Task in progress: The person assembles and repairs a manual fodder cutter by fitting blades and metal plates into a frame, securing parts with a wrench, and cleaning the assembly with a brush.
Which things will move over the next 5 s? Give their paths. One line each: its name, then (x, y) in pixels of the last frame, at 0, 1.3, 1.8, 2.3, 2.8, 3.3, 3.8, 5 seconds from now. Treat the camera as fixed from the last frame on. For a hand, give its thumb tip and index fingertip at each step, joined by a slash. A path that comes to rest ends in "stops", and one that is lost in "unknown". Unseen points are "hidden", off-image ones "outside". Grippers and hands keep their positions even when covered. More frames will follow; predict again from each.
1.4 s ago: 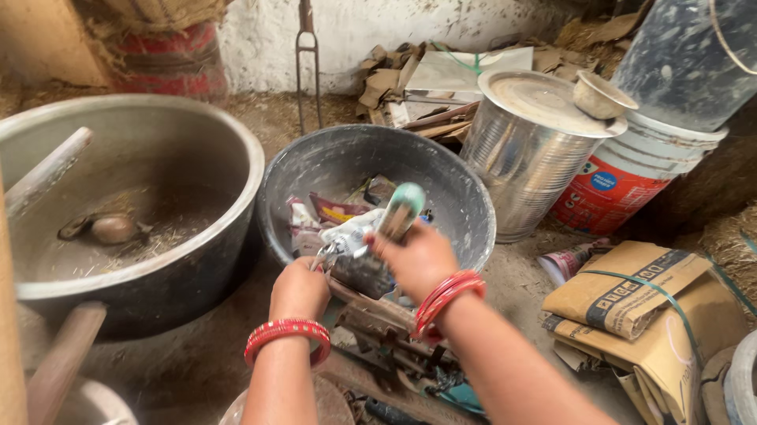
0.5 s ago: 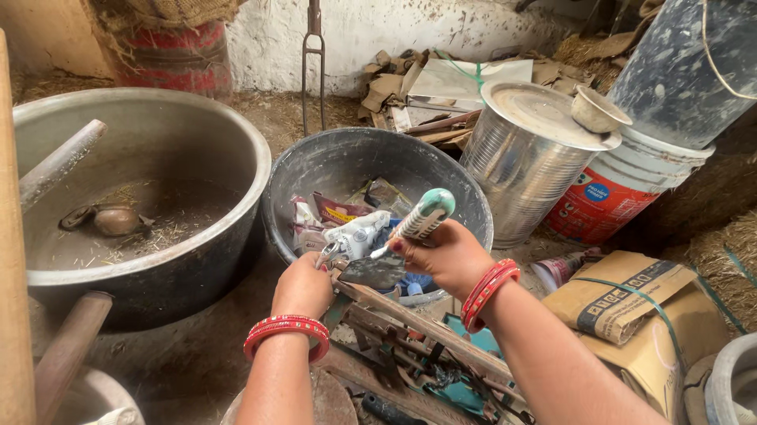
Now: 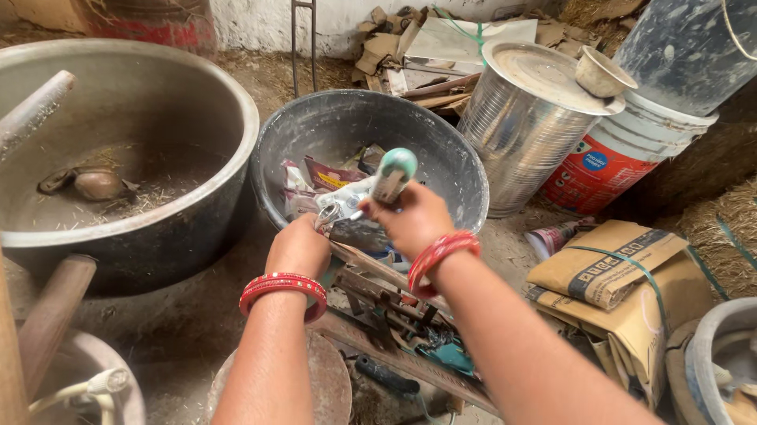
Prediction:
metal scraper with green and white handle: (378, 198) (391, 232) (374, 218) (389, 223) (375, 220) (420, 233) (422, 244) (460, 267)
steel wrench: (324, 220) (323, 211) (305, 198) (308, 202) (313, 196) (337, 187) (346, 202) (392, 227)
left hand: (321, 234)/(323, 228) (325, 207)/(327, 197) (319, 190)/(319, 188) (318, 193)/(320, 189) (321, 188)/(325, 182) (351, 173)/(357, 161) (365, 189)/(372, 178) (414, 212)/(421, 201)
right hand: (368, 205)/(375, 199) (376, 235)/(382, 233) (365, 229)/(363, 221) (382, 231)/(384, 223) (365, 231)/(366, 220) (402, 238)/(409, 234) (404, 259)/(405, 250) (451, 274)/(458, 272)

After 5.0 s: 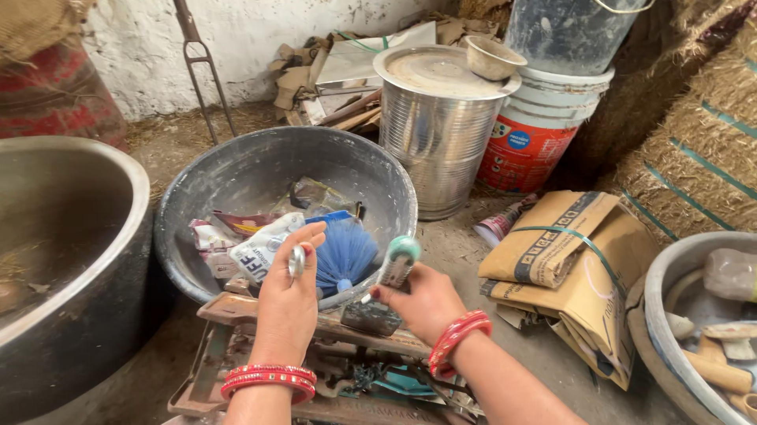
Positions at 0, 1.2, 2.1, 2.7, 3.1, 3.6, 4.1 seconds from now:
metal scraper with green and white handle: (388, 281) (462, 299) (461, 304) (481, 321) (457, 324) (426, 311) (444, 315)
steel wrench: (296, 263) (374, 267) (386, 263) (392, 262) (370, 258) (353, 253) (362, 255)
left hand: (312, 244)/(323, 230) (390, 245)/(395, 237) (401, 244)/(407, 237) (410, 246)/(414, 239) (388, 239)/(391, 234) (370, 235)/(374, 231) (379, 234)/(383, 230)
right hand: (378, 292)/(389, 286) (451, 310)/(468, 303) (452, 312)/(464, 306) (478, 340)/(474, 330) (447, 343)/(443, 329) (418, 333)/(414, 317) (435, 333)/(431, 322)

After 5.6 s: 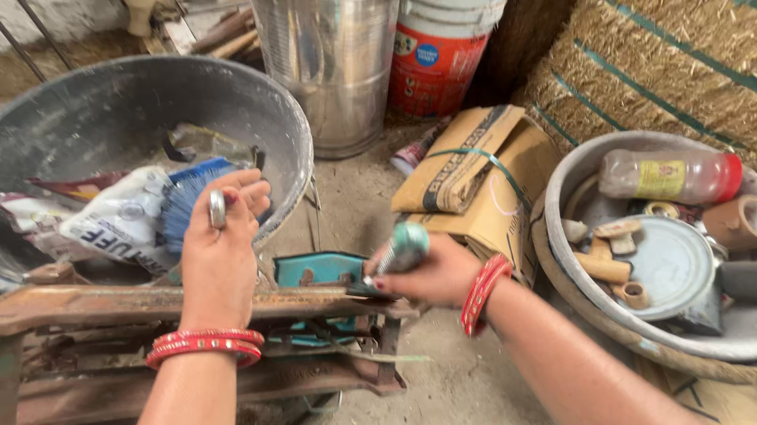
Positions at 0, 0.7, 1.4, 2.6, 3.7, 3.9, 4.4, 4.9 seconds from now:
metal scraper with green and white handle: (388, 262) (320, 270) (248, 235) outside (232, 406) (248, 400) (251, 411) (191, 402)
steel wrench: (218, 210) (199, 207) (54, 201) outside outside outside outside outside
left hand: (235, 192)/(253, 182) (213, 184)/(237, 175) (59, 171)/(82, 160) outside outside outside outside/(25, 329) outside
right hand: (381, 289)/(371, 279) (312, 298)/(309, 281) (255, 251)/(236, 226) (90, 421)/(90, 372) (222, 384)/(225, 354) (254, 383)/(244, 364) (256, 388)/(244, 369) (198, 372)/(201, 339)

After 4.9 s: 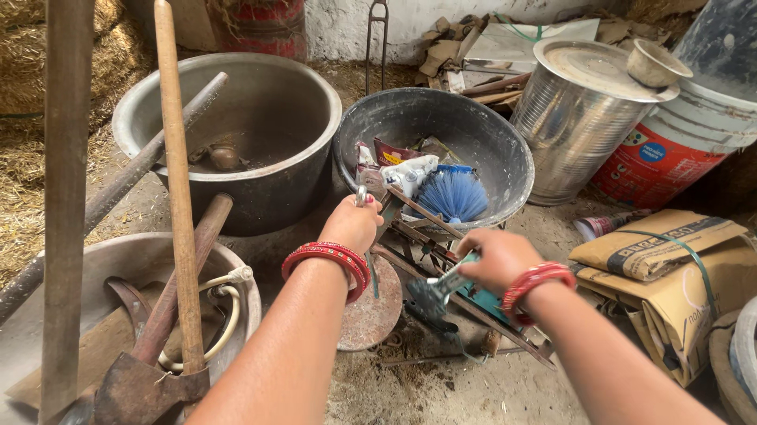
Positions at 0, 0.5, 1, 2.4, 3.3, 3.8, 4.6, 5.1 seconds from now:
metal scraper with green and white handle: (447, 283) (436, 254) (431, 252) (432, 250) (442, 255) (428, 234) (433, 252) (441, 251)
steel wrench: (361, 197) (360, 180) (393, 190) (387, 207) stops
left hand: (371, 198)/(379, 208) (371, 180)/(377, 189) (401, 193)/(401, 195) (386, 226)/(384, 221) (384, 227)/(383, 226) stops
right hand: (462, 269)/(464, 256) (453, 253)/(454, 238) (444, 253)/(444, 239) (448, 255)/(438, 246) (459, 257)/(447, 245) (451, 247)/(441, 233) (455, 258)/(442, 249) (461, 258)/(449, 245)

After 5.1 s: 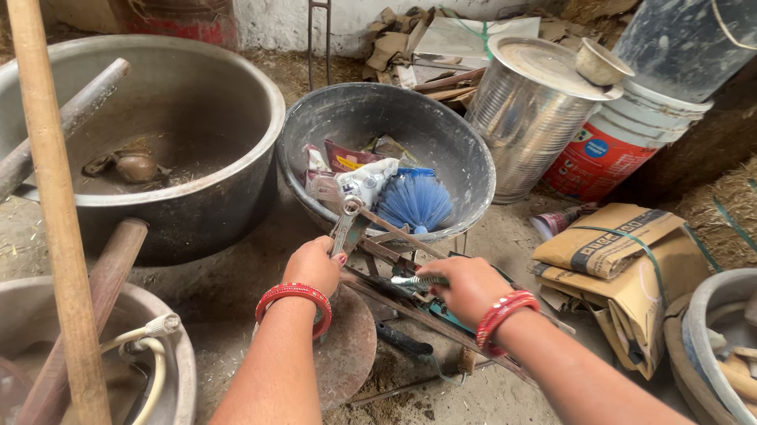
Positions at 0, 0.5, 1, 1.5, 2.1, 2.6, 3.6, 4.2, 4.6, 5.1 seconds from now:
metal scraper with green and white handle: (410, 281) (500, 303) (486, 343) (493, 336) (499, 335) (483, 322) (504, 337) (547, 321) (607, 293) (528, 327)
steel wrench: (342, 231) (413, 239) (447, 267) (441, 267) (444, 268) (444, 268) (445, 268) (492, 265) (502, 256) (444, 258)
left hand: (342, 255)/(339, 254) (402, 255)/(395, 255) (422, 278)/(435, 267) (419, 275)/(431, 260) (423, 277)/(437, 262) (423, 279)/(439, 262) (424, 277)/(439, 261) (468, 279)/(484, 258) (481, 286)/(487, 244) (438, 295)/(432, 250)
right hand: (435, 288)/(419, 272) (525, 305)/(516, 285) (503, 355)/(482, 338) (516, 361)/(497, 339) (518, 345)/(499, 325) (500, 338)/(483, 321) (519, 342)/(500, 331) (562, 332)/(544, 308) (617, 321)/(605, 284) (554, 351)/(540, 318)

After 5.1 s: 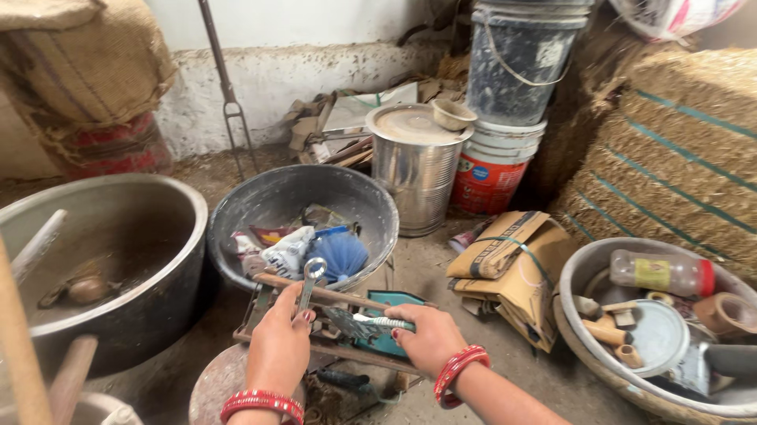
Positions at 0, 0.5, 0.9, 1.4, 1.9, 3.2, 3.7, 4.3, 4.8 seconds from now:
metal scraper with green and white handle: (369, 321) (314, 323) (280, 329) (274, 364) (221, 351) stops
steel wrench: (306, 290) (225, 290) (189, 275) (193, 280) (203, 284) (297, 247) (280, 243) (263, 241) (255, 250)
round blue bristle brush: (338, 254) (338, 254) (338, 254) (338, 254) (338, 254) (342, 253) (340, 220) (307, 232) (295, 273)
left hand: (304, 316)/(299, 287) (239, 304)/(244, 287) (201, 287)/(204, 273) (206, 288)/(208, 278) (214, 288)/(217, 279) (276, 239)/(280, 234) (253, 224)/(259, 221) (288, 235)/(281, 237) (277, 249)/(279, 259)
right hand: (397, 333)/(390, 313) (344, 323)/(335, 315) (310, 327)/(300, 323) (295, 347)/(292, 351) (300, 344)/(309, 338) (339, 280)/(347, 271) (354, 220)/(350, 215) (329, 207)/(318, 201) (298, 270)/(314, 238)

